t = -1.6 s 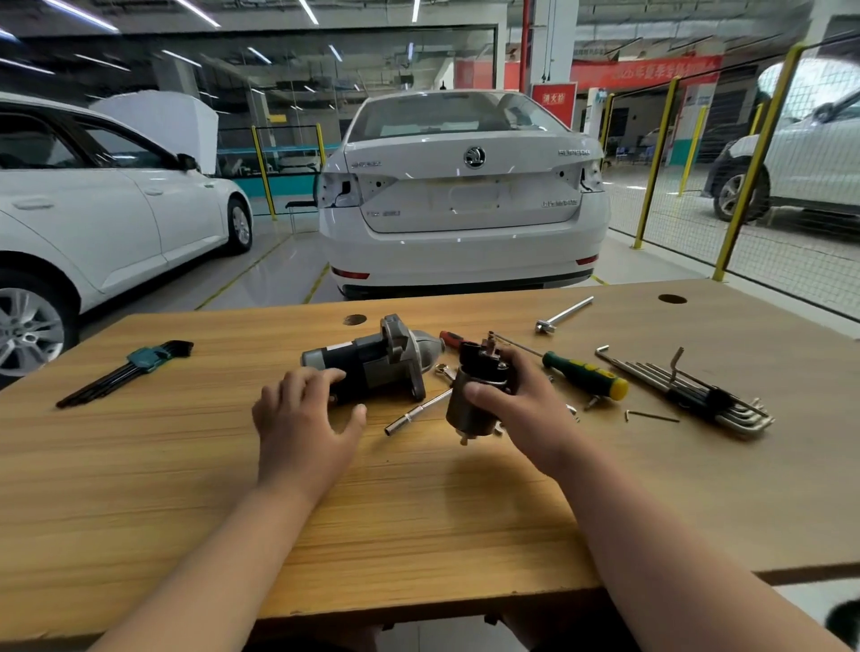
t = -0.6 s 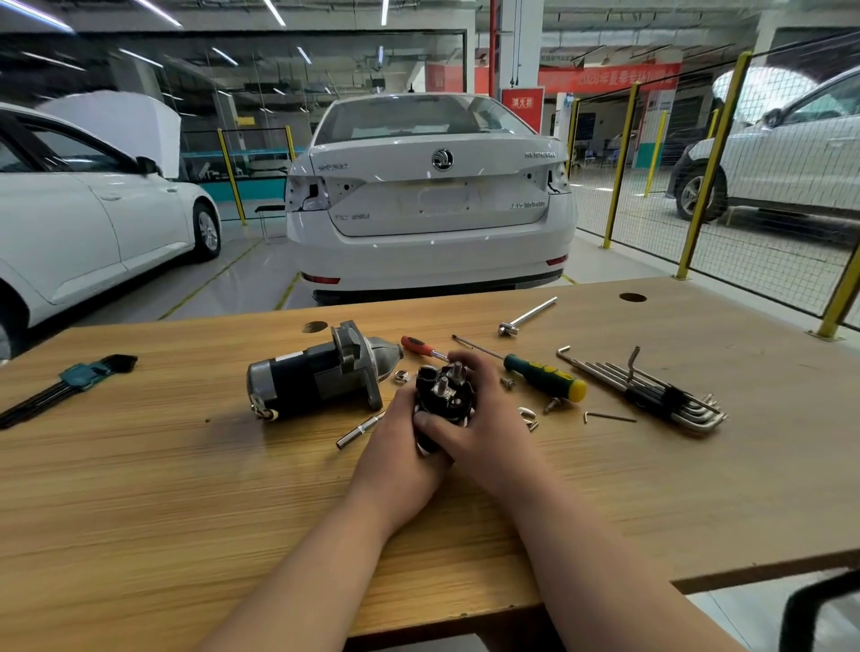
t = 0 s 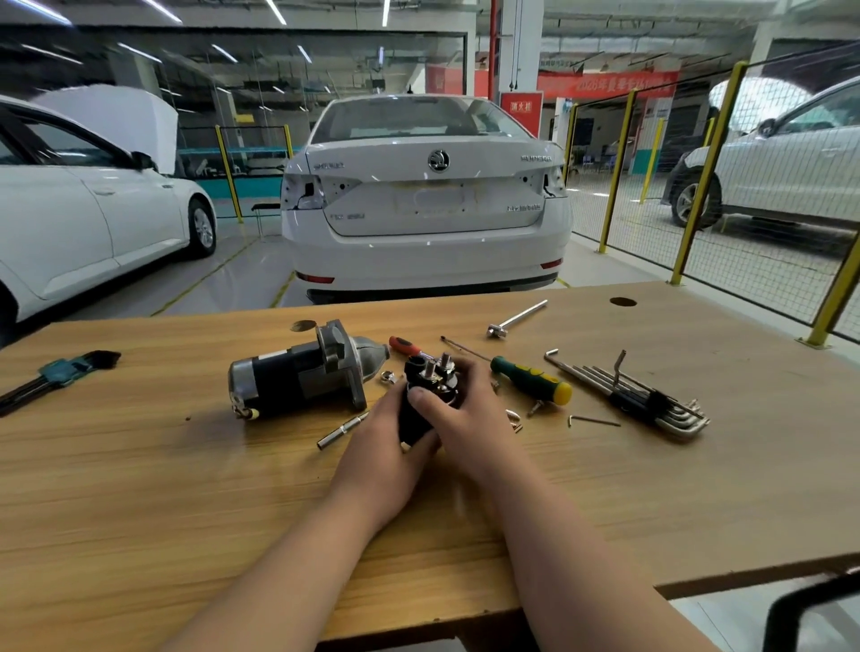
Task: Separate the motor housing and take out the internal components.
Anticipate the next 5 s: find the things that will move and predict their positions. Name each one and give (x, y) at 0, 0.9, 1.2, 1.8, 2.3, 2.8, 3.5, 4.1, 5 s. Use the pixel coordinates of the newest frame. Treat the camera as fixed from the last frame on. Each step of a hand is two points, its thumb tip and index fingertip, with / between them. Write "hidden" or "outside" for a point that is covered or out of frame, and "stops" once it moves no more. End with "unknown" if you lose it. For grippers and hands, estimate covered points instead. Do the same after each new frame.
cylindrical starter solenoid: (427, 397) (544, 359) hidden hidden hidden hidden (562, 359) stops
red-handled ratchet with black socket driver: (392, 380) (392, 380) (392, 380) (448, 368) stops
left hand: (438, 424)/(425, 376) (303, 394)/(279, 338) (300, 399)/(275, 338) (418, 432)/(410, 411) (418, 431)/(416, 418) (416, 431)/(412, 418) (415, 426)/(412, 419) (415, 423)/(410, 414) (412, 421)/(404, 407)
right hand: (410, 390)/(439, 353) (515, 354)/(546, 363) (524, 376)/(512, 366) (512, 372)/(517, 361) (505, 369)/(504, 361) (494, 364)/(481, 360) (510, 375)/(481, 366) (493, 384)/(480, 379) (485, 376)/(479, 358)

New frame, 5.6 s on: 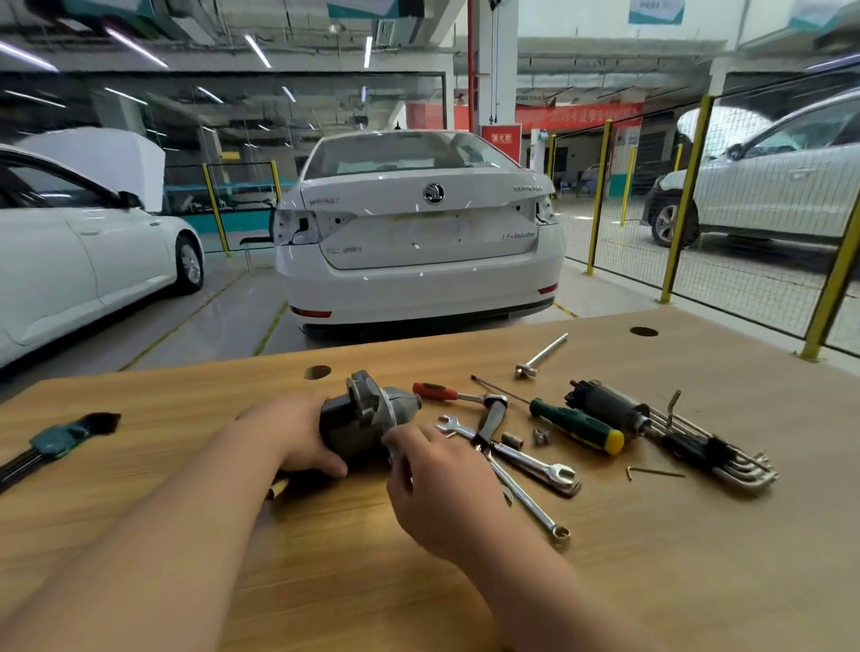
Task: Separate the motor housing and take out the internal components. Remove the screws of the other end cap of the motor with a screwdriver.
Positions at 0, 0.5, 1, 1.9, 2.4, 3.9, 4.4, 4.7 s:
black and silver starter motor: (343, 428) (287, 465) (288, 464) (338, 481) (305, 458) (286, 479) stops
red-handled ratchet with black socket driver: (490, 421) (490, 421) (490, 421) (490, 421) (490, 421) (480, 431) (507, 406) (554, 453)
left hand: (349, 475)/(334, 416) (322, 419)/(327, 476) (273, 429)/(334, 428) (386, 533)/(343, 427) (384, 476)/(334, 407) (427, 526)/(404, 450) (464, 496)/(447, 503) (440, 523)/(442, 508)
right hand: (388, 457)/(379, 426) (328, 495)/(339, 436) (287, 535)/(344, 401) (354, 483)/(390, 458) (468, 395)/(468, 414) (472, 408)/(482, 406) (486, 363)/(492, 373) (554, 419)/(549, 420)

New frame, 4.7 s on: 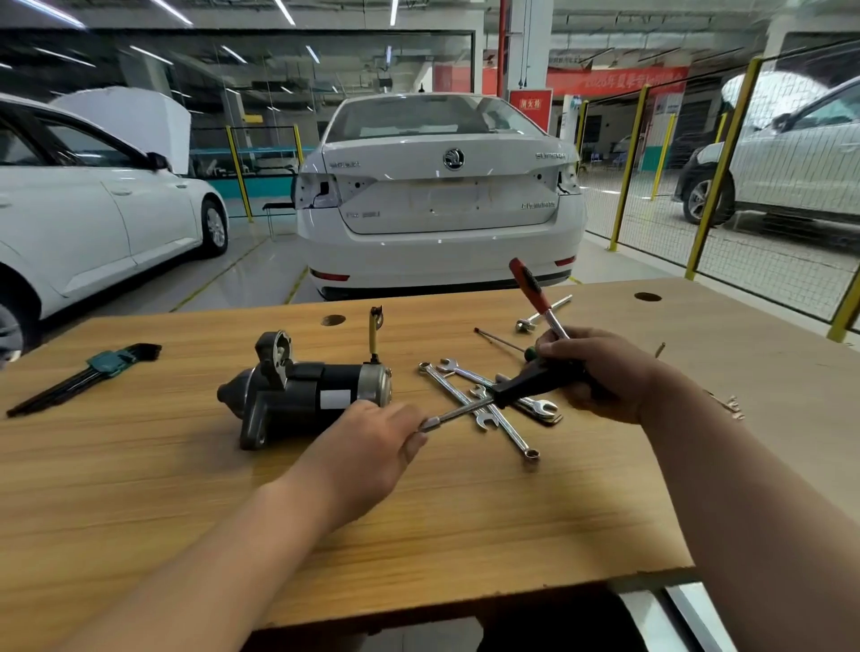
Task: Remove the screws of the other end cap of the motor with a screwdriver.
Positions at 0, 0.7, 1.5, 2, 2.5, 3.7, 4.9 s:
black and silver starter motor: (306, 395) (305, 390) (284, 403) (285, 408) (284, 407) (275, 410) (271, 410)
red-handled ratchet with black socket driver: (533, 380) (545, 384) (515, 398) (508, 404) (507, 408) (497, 386) (491, 379)
left hand: (429, 426)/(433, 419) (409, 405)/(365, 349) (360, 407)/(334, 384) (357, 410)/(333, 385) (357, 410)/(333, 386) (367, 409)/(337, 388) (368, 347)/(349, 380)
right hand: (538, 354)/(534, 356) (558, 378)/(563, 378) (534, 381)/(532, 382) (527, 383)/(524, 385) (516, 386)/(514, 395) (515, 346)/(511, 378) (516, 336)/(513, 363)

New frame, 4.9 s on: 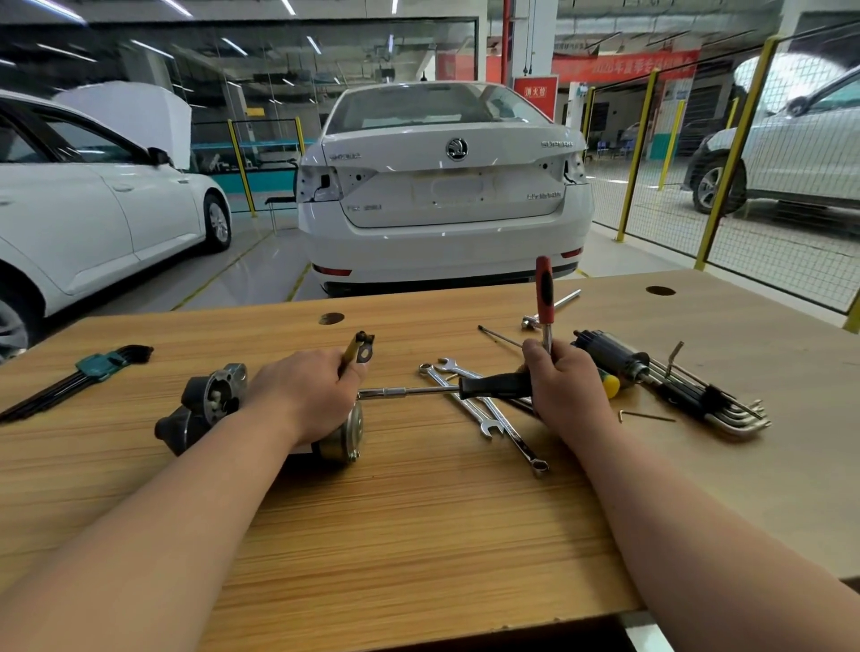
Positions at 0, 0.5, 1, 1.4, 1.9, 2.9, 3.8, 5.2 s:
red-handled ratchet with black socket driver: (496, 386) (499, 399) (484, 425) (502, 405) (493, 402) stops
left hand: (364, 351)/(344, 386) (350, 345)/(331, 387) (353, 351)/(332, 391) (344, 342)/(328, 381) (344, 348)/(326, 388) (347, 356)/(328, 337) (358, 362)/(342, 298) (380, 417)/(370, 385)
right hand: (523, 337)/(519, 366) (543, 374)/(532, 385) (507, 405)/(510, 407) (538, 391)/(533, 394) (519, 387)/(512, 393) (524, 363)/(515, 381) (517, 366)/(510, 375) (518, 393)/(507, 380)

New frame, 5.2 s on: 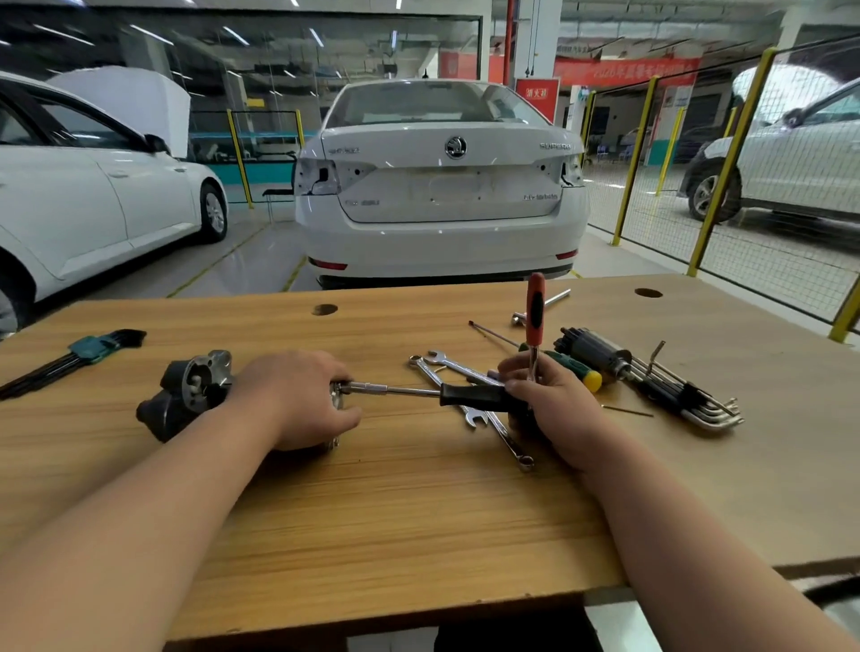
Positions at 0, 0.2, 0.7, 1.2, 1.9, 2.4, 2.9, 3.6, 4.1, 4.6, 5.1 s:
red-handled ratchet with black socket driver: (480, 397) (480, 383) (481, 386) (482, 384) (484, 383) (480, 380) (486, 382) stops
right hand: (504, 385)/(493, 372) (521, 376)/(508, 360) (520, 360)/(511, 366) (514, 395)/(506, 374) (523, 350)/(510, 375) (521, 387)/(505, 359) (529, 343)/(518, 375) (522, 386)/(514, 357) (532, 341)/(525, 375) (527, 372)/(516, 357) (526, 377)/(516, 363)

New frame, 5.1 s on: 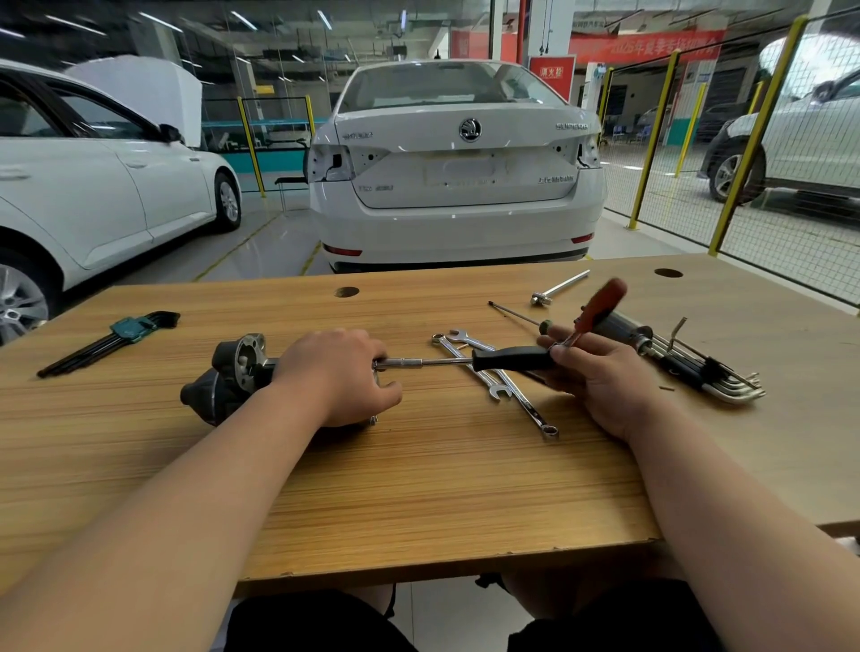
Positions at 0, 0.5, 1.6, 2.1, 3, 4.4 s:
right hand: (548, 351)/(539, 338) (558, 328)/(536, 345) (556, 328)/(541, 358) (533, 370)/(539, 355) (551, 332)/(533, 350) (549, 334)/(544, 347)

